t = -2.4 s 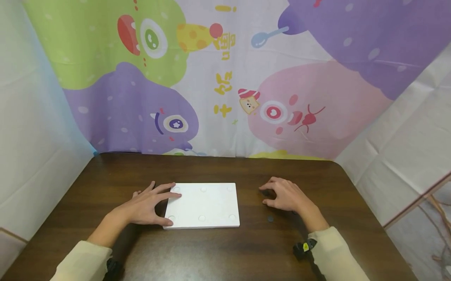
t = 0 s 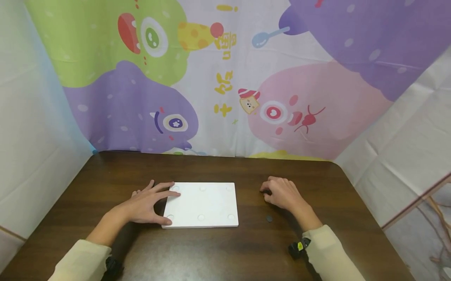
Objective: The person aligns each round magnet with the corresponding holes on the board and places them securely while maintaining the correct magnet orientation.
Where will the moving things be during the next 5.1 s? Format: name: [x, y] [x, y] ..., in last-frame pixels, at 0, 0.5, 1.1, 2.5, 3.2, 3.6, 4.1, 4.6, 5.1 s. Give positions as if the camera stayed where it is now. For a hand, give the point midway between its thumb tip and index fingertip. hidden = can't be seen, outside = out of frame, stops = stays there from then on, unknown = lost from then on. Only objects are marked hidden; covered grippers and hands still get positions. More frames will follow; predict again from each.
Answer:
round black magnet: [266, 192] [265, 189] [265, 186] [254, 186] [248, 185] [243, 185] [237, 185] [234, 185] [232, 184]
right hand: [259, 190] [259, 188] [259, 185] [249, 186] [242, 185] [238, 185] [233, 184] [229, 184] [226, 183]

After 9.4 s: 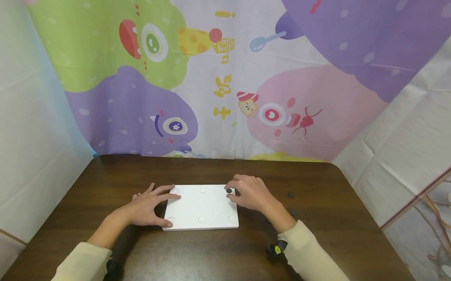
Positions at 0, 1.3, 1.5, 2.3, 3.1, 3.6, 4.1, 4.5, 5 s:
right hand: [224, 190] [241, 198] [244, 197] [253, 199] [258, 212] [261, 216] [264, 219] stops

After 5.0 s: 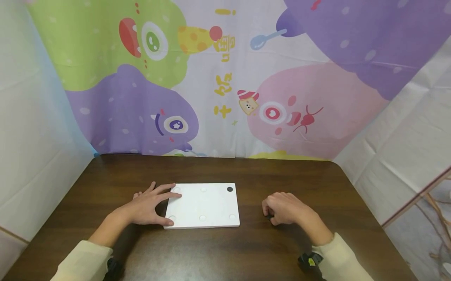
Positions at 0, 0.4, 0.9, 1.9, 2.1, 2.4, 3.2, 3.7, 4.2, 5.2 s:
round black magnet: [269, 218] [269, 217] [269, 214] [263, 207] [262, 206] [260, 206] [251, 205] [247, 206] [242, 207] [234, 211]
right hand: [266, 216] [266, 216] [265, 213] [261, 205] [260, 204] [258, 204] [250, 205] [246, 204] [241, 206] [231, 210]

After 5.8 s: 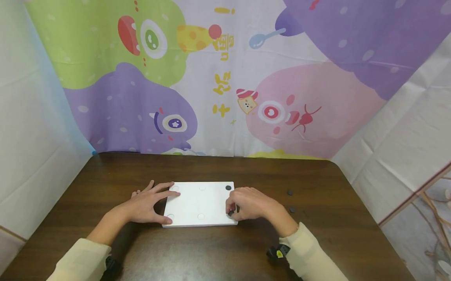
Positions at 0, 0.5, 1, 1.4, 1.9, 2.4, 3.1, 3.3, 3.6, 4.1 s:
right hand: [229, 212] [228, 214] [229, 213] [229, 213] [230, 212] [229, 212] [229, 208] [230, 208] [234, 204] [241, 198]

